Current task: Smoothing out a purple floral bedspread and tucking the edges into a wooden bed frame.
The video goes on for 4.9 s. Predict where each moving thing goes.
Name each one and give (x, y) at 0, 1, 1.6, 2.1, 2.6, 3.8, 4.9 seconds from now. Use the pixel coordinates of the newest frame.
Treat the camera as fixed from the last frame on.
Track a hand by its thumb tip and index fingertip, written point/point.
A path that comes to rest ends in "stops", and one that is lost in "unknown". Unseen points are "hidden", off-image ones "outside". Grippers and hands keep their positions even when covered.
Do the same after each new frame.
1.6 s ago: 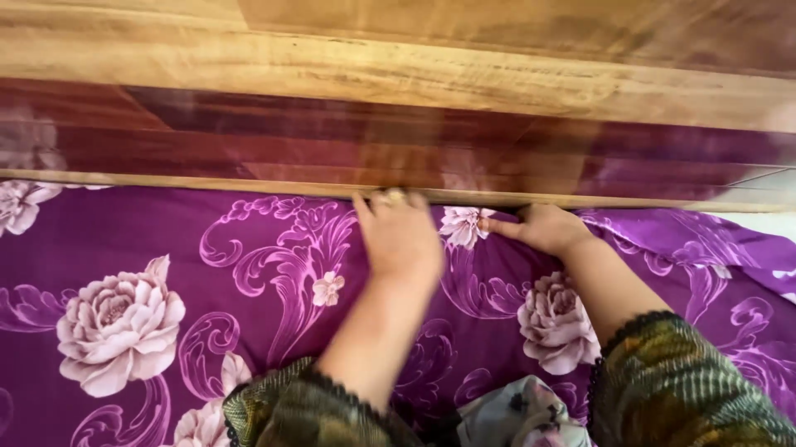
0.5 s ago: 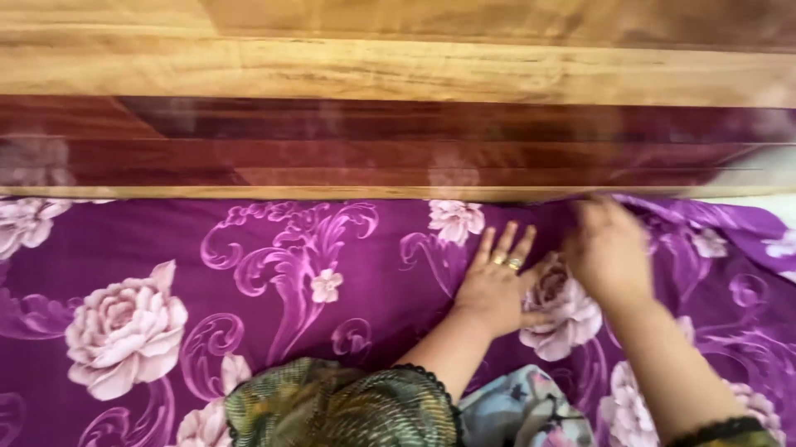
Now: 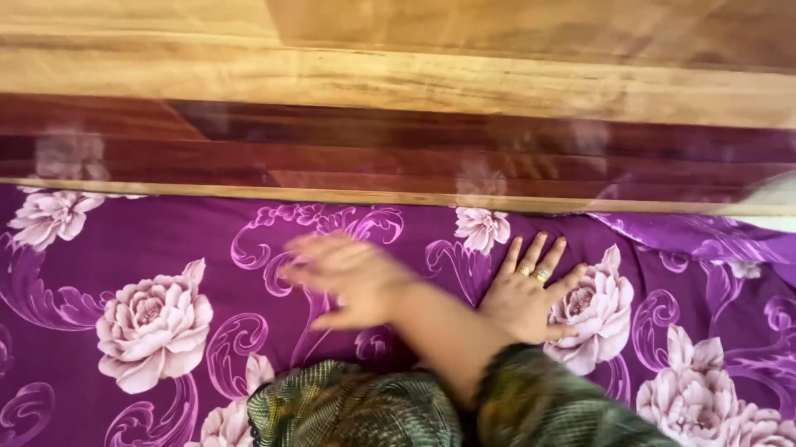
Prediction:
purple floral bedspread: (386, 298) (469, 316) (593, 367) (586, 372) (161, 408) (37, 413) (531, 334)
left hand: (577, 334)/(584, 267) (562, 370)/(585, 326) (660, 401)/(671, 340) (663, 341)/(670, 303) (310, 309)/(273, 262) (212, 222)/(143, 181) (391, 248)/(366, 222)
right hand: (320, 315)/(288, 254) (704, 411)/(669, 366) (784, 411)/(787, 364) outside (604, 340)/(568, 302) (267, 416)/(236, 348) outside/(684, 401)

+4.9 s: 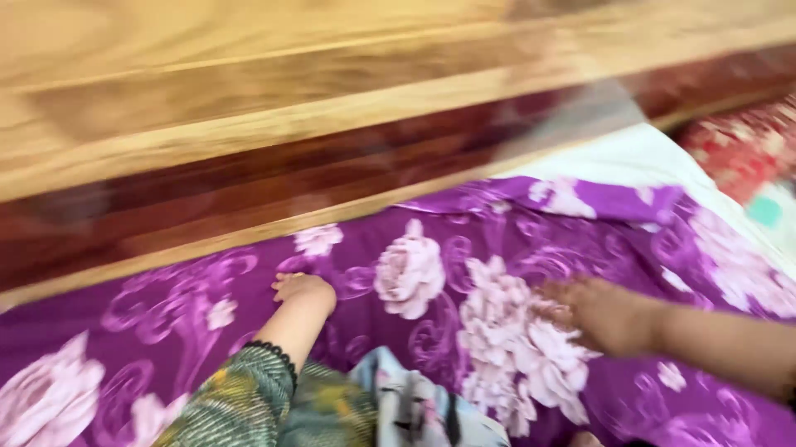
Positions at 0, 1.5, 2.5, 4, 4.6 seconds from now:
purple floral bedspread: (423, 310) (539, 294) (497, 286) (490, 281) (480, 292)
left hand: (300, 290)/(271, 275) (529, 231)/(520, 209) (498, 237)/(482, 204) (477, 220)/(448, 210) (469, 210)/(443, 219)
right hand: (563, 340)/(523, 307) (627, 203)/(674, 186) (612, 168)/(635, 149) (494, 206)/(495, 190) (493, 202)/(501, 202)

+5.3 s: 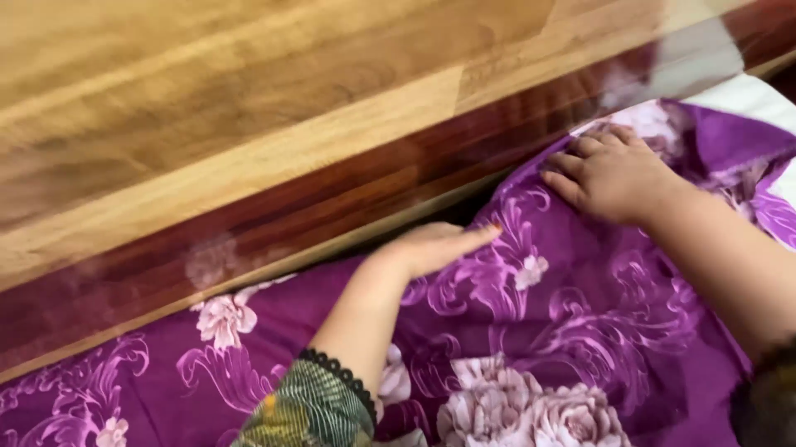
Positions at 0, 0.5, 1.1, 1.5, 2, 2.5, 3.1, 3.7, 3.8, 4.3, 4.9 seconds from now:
purple floral bedspread: (498, 310) (498, 304) (488, 311) (484, 325) (486, 327) (549, 348) (599, 332) (670, 282) (672, 273) (625, 225) (593, 247)
left hand: (497, 231)/(487, 250) (488, 217)/(472, 231) (450, 252)/(435, 248) (425, 226)/(413, 229) (412, 339)/(395, 266) (482, 377)/(506, 343) (659, 270)/(684, 218) (684, 219)/(699, 164) (677, 223)/(692, 168) (630, 250)/(633, 204) (644, 244)/(645, 197)
right hand: (547, 189)/(549, 164) (517, 179)/(541, 170) (540, 184)/(552, 172) (465, 300)/(451, 233) (539, 222)/(560, 170) outside (701, 268)/(737, 219) (716, 223)/(768, 175) (716, 225)/(766, 177) (718, 235)/(755, 186) (706, 259)/(733, 202)

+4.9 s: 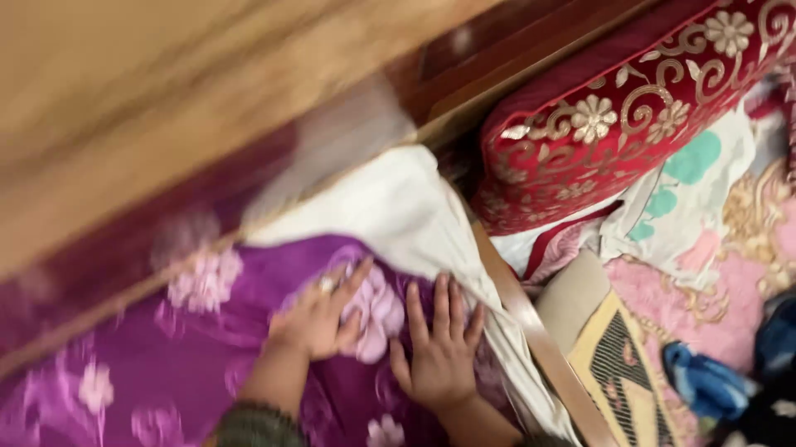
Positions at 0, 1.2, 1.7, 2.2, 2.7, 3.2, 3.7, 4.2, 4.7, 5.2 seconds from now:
purple floral bedspread: (261, 354) outside outside outside outside outside outside outside outside outside
left hand: (358, 313)/(365, 259) (228, 443)/outside (224, 423)/(168, 427) (244, 396)/(179, 428) (325, 330)/(239, 388) (332, 320)/(245, 382) (384, 371)/(332, 403) (671, 420)/(646, 403) (528, 428)/(508, 428) (534, 339)/(463, 345)
right hand: (392, 339)/(414, 283) (345, 331)/(344, 285) (340, 329)/(341, 291) (348, 328)/(341, 288) (367, 337)/(346, 295) (369, 329)/(357, 291) (373, 323)/(348, 301) (390, 305)/(359, 295) (377, 212)/(364, 230) (382, 201)/(331, 211)

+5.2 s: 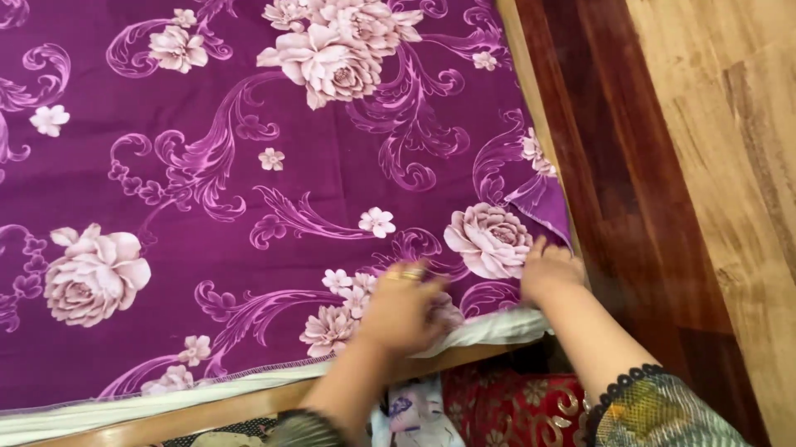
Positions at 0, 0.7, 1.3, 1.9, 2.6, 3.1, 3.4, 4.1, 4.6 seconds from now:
purple floral bedspread: (274, 186) (333, 182) (355, 172) (392, 156) (380, 181) (337, 188) (250, 124) (298, 171) (283, 190)
left hand: (444, 336)/(446, 288) (503, 350)/(521, 291) (502, 339)/(524, 295) (516, 339)/(535, 293) (514, 341)/(539, 305) (511, 342)/(528, 305) (489, 332)/(507, 305) (536, 327)/(541, 306) (524, 329)/(540, 291)
right hand: (533, 272)/(534, 236) (512, 204)/(553, 198) (526, 197)/(554, 220) (526, 196)/(559, 229) (574, 260)/(571, 280) (569, 281)/(569, 294) (545, 261)/(542, 278) (553, 293)/(567, 302) (523, 186)/(536, 206)

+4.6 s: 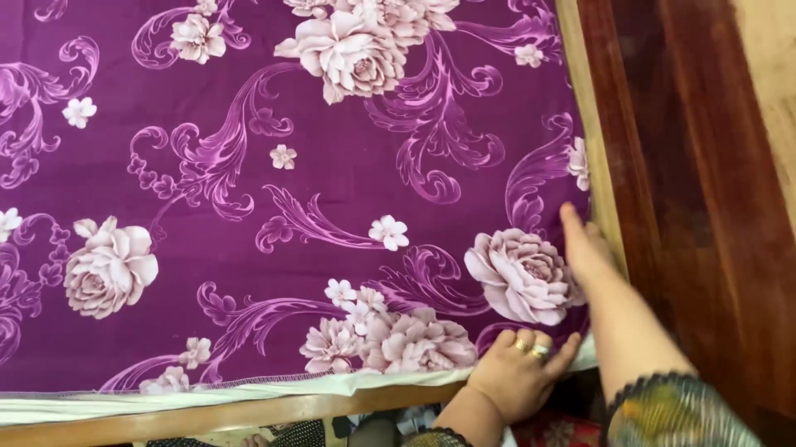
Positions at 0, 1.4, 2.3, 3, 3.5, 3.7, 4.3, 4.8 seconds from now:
purple floral bedspread: (292, 192) (138, 215) (233, 232) (249, 220) (185, 241) (165, 238) (73, 274) outside
left hand: (553, 376)/(577, 334) (217, 407)/(224, 393) (382, 380)/(397, 363) (408, 368)/(418, 356) (174, 379)/(185, 359) (147, 390)/(162, 376) outside outside
right hand: (569, 202)/(583, 224) (349, 391)/(339, 380) (528, 357)/(513, 330) (440, 362)/(434, 333) (301, 384)/(295, 369) (296, 395)/(287, 383) (95, 410)/(76, 389) (12, 429)/(12, 413)

